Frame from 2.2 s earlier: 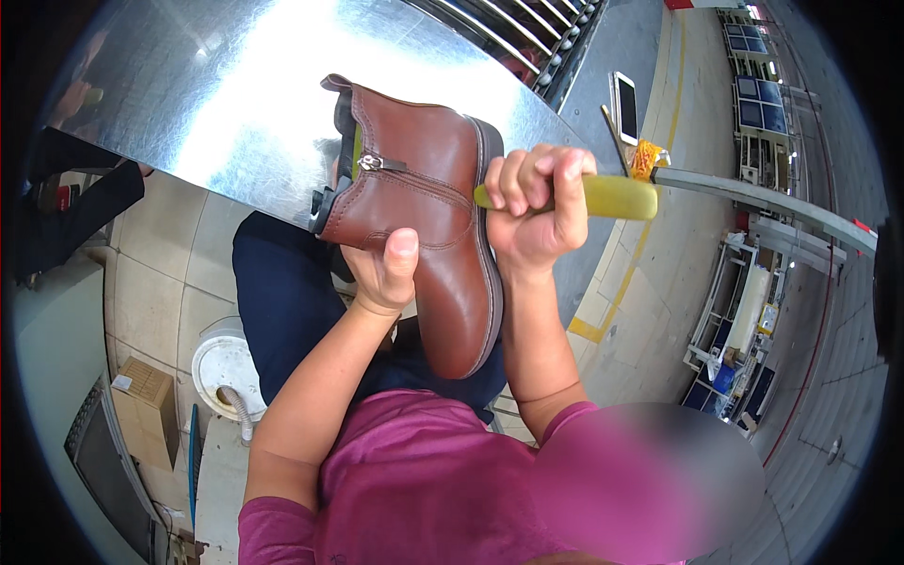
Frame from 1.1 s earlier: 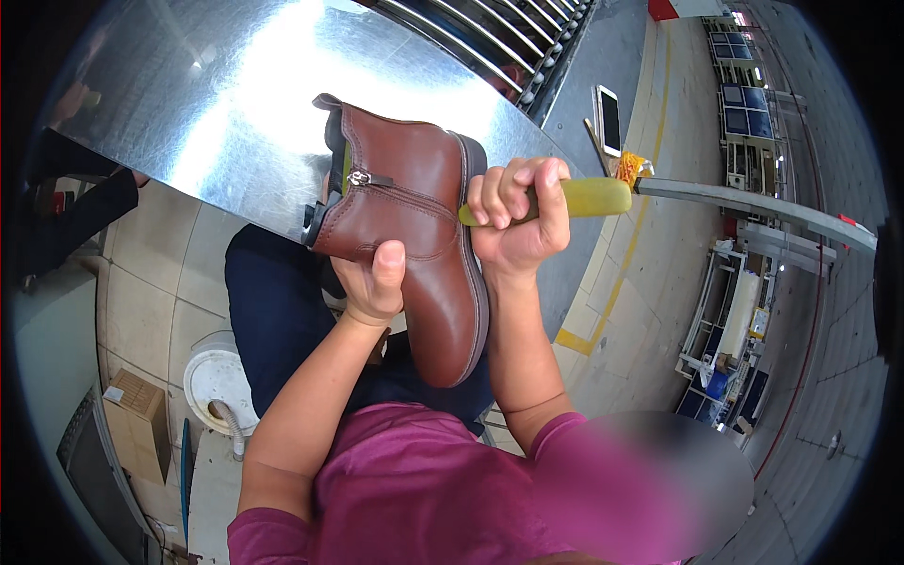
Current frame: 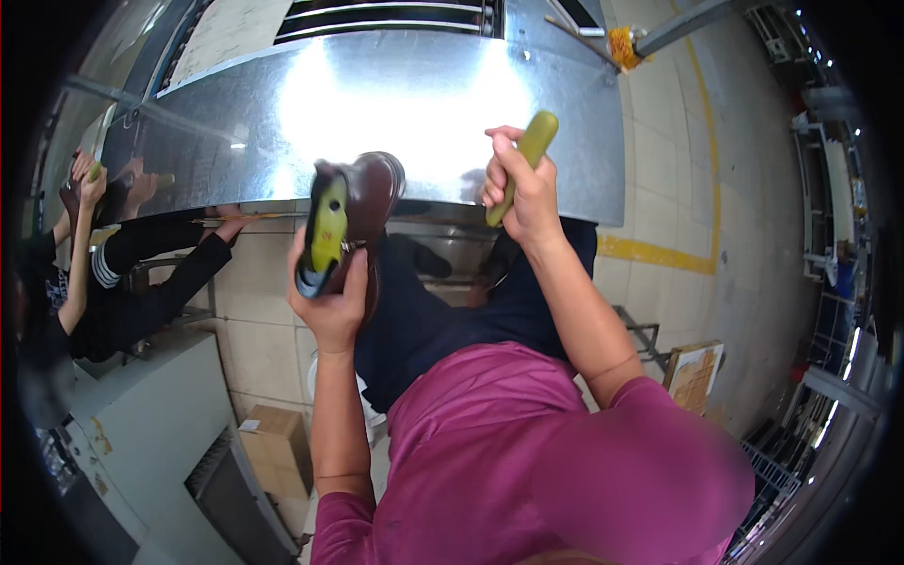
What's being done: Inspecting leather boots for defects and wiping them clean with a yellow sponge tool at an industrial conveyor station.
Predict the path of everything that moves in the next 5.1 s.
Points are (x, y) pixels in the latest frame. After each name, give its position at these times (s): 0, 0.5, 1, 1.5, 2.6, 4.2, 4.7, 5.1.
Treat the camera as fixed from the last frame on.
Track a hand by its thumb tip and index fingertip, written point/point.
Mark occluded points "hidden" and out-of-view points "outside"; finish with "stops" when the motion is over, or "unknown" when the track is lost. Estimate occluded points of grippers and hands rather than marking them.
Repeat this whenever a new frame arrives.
brown leather ankle boot: (353, 222) (362, 242) (365, 245) (369, 241) (359, 209) (694, 412) (686, 392) (714, 416)
yellow sponge stick: (521, 168) (452, 121) (422, 115) (414, 111) (435, 87) (514, 99) stops
left hand: (360, 255)/(316, 227) (381, 278)/(323, 243) (382, 281)/(338, 241) (387, 277)/(342, 250) (396, 264)/(351, 228) (354, 106)/(342, 106) (330, 114)/(329, 109) (377, 125)/(358, 103)
right hand: (499, 138)/(487, 132) (435, 86)/(411, 98) (399, 100)/(395, 117) (404, 85)/(392, 102) (420, 98)/(436, 78) (700, 401)/(703, 416) (680, 382)/(673, 390) (650, 230)/(676, 217)

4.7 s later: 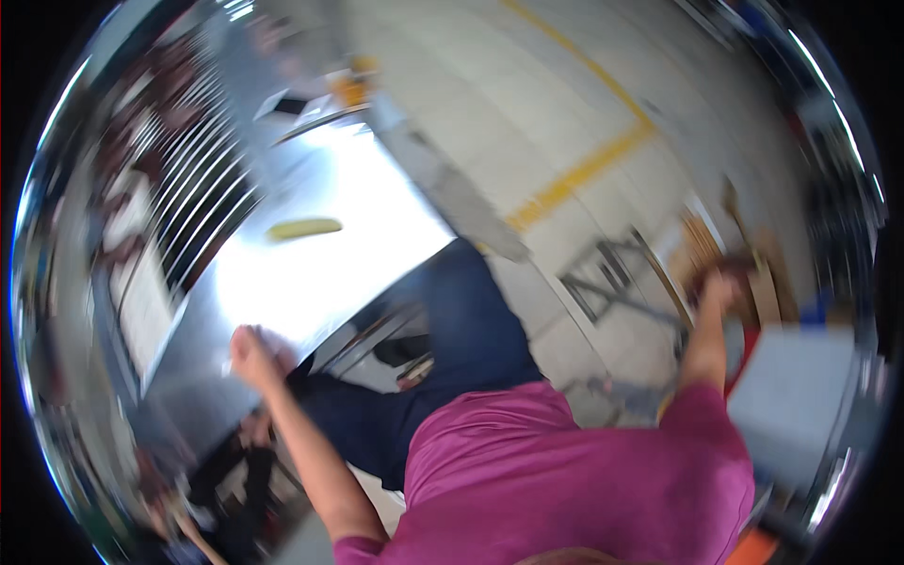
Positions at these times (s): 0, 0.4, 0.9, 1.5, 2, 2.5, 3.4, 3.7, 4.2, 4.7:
brown leather ankle boot: (720, 273) (742, 291) stops
yellow sponge stick: (304, 227) (304, 227) (299, 281) (292, 291) (315, 221) (305, 269) (296, 288) (311, 287) (302, 280) (296, 290)
left hand: (245, 329)/(245, 324) (276, 311)/(257, 305) (283, 307)/(262, 301) (307, 302)/(281, 292) (307, 300)/(289, 287) (325, 306)/(301, 278) (310, 303)/(288, 285) (308, 303)/(300, 284) (313, 287)/(294, 274) (293, 296)/(281, 282)
right hand: (711, 266)/(712, 277) (520, 194)/(528, 161) (332, 269)/(313, 252) (329, 293)/(319, 271) (329, 245)/(319, 216) (316, 278)/(296, 264) (339, 315)/(330, 284) (330, 303)/(304, 274) (328, 310)/(318, 275) (323, 289)/(324, 272)

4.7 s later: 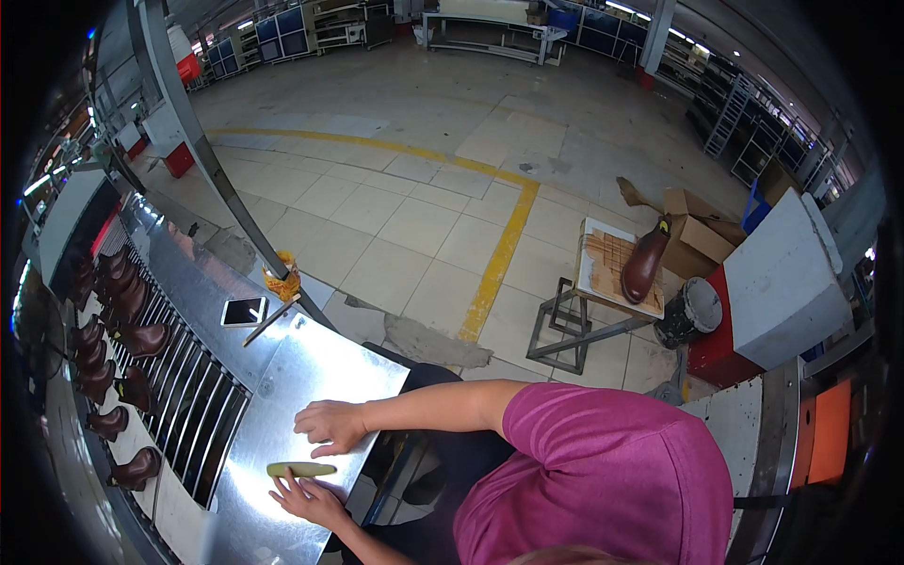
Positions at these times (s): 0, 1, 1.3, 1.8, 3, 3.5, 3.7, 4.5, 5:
yellow sponge stick: (301, 469) (314, 462) (319, 457) (318, 471) (288, 455) (305, 448) (313, 457) (301, 452) (308, 456)
left hand: (300, 477)/(284, 469) (319, 472)/(298, 470) (327, 466)/(307, 462) (308, 474)/(294, 471) (314, 470)/(296, 468) (331, 463)/(302, 452) (317, 470)/(297, 460) (320, 460)/(296, 462) (324, 458)/(293, 461)

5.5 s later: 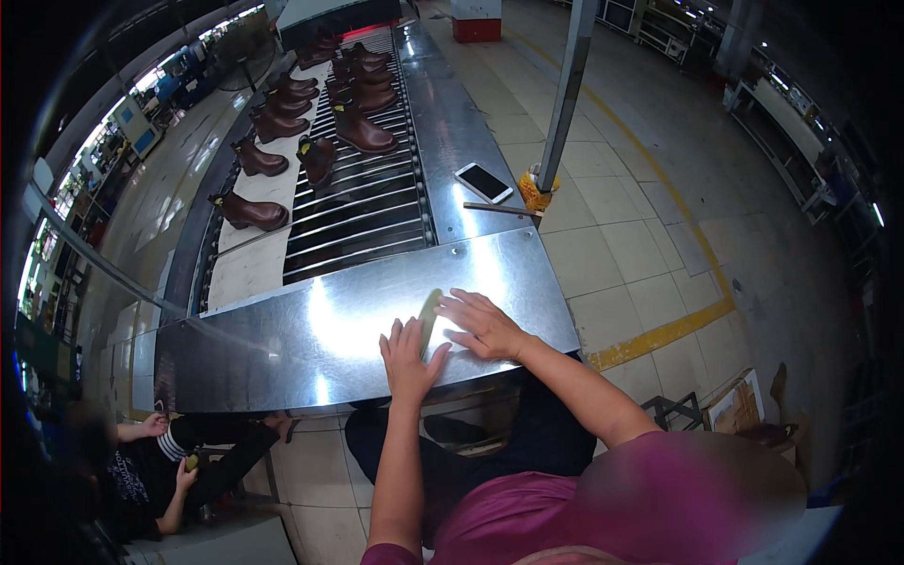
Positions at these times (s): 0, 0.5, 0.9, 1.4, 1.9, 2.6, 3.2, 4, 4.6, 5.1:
yellow sponge stick: (427, 323) (432, 322) (427, 320) (428, 331) (423, 332) (450, 323) (446, 331) (429, 333) (431, 322) (422, 328)
left hand: (435, 345)/(418, 322) (431, 346)/(421, 324) (417, 341)/(414, 325) (432, 342)/(417, 326) (427, 342)/(411, 321) (456, 358)/(440, 328) (439, 343)/(424, 321) (426, 339)/(413, 336) (425, 341)/(407, 323) (437, 345)/(429, 322)
right hand: (452, 337)/(438, 310) (453, 333)/(443, 309) (452, 338)/(445, 312) (450, 347)/(442, 323) (452, 334)/(450, 316) (450, 340)/(438, 317) (452, 349)/(441, 322) (453, 358)/(438, 332) (454, 347)/(444, 328) (452, 359)/(434, 333)

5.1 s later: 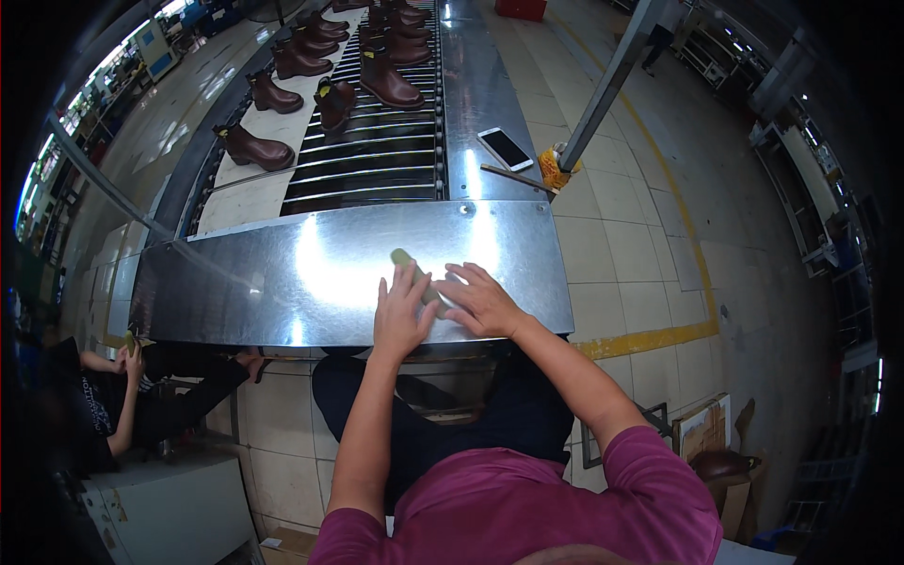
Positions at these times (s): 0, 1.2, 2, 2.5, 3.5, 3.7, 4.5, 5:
yellow sponge stick: (418, 281) (419, 281) (433, 289) (432, 282) (421, 290) (406, 295) (439, 277) (433, 289)
left hand: (429, 302)/(425, 277) (413, 291)/(400, 282) (412, 291)/(397, 273) (418, 296)/(408, 276) (416, 292)/(400, 268) (413, 290)/(390, 268) (433, 303)/(420, 278) (435, 300)/(422, 281)
right hand: (444, 318)/(430, 288) (447, 325)/(435, 291) (446, 307)/(441, 276) (448, 303)/(444, 278) (452, 309)/(443, 287) (448, 307)/(440, 280) (448, 300)/(442, 272) (451, 296)/(447, 275)

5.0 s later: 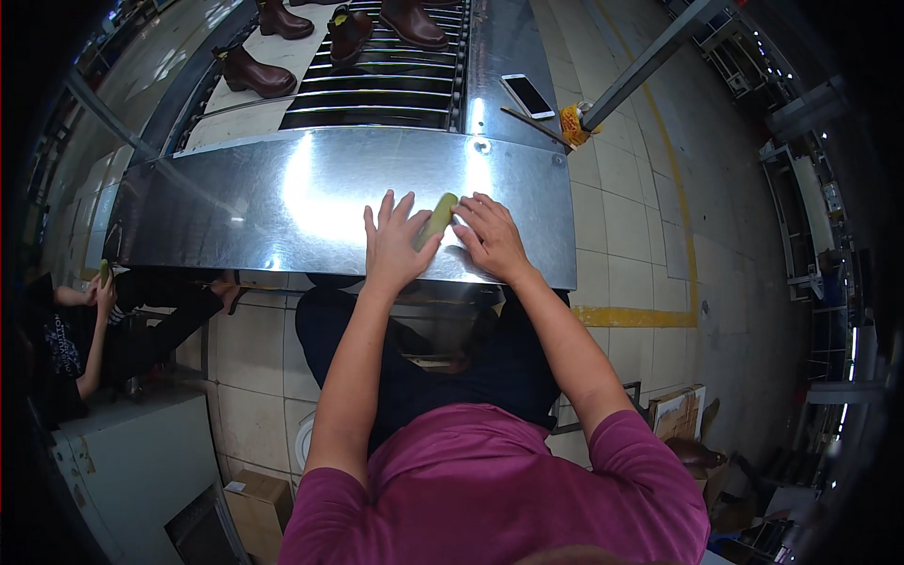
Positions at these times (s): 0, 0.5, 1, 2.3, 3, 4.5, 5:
left hand: (437, 235)/(424, 214) (438, 239)/(428, 213) (416, 224)/(411, 205) (429, 229)/(415, 207) (418, 225)/(415, 206) (423, 232)/(420, 214) (424, 230)/(419, 216)
right hand: (455, 233)/(453, 211) (454, 231)/(453, 201) (463, 226)/(468, 216) (460, 239)/(461, 224) (473, 226)/(471, 217) stops

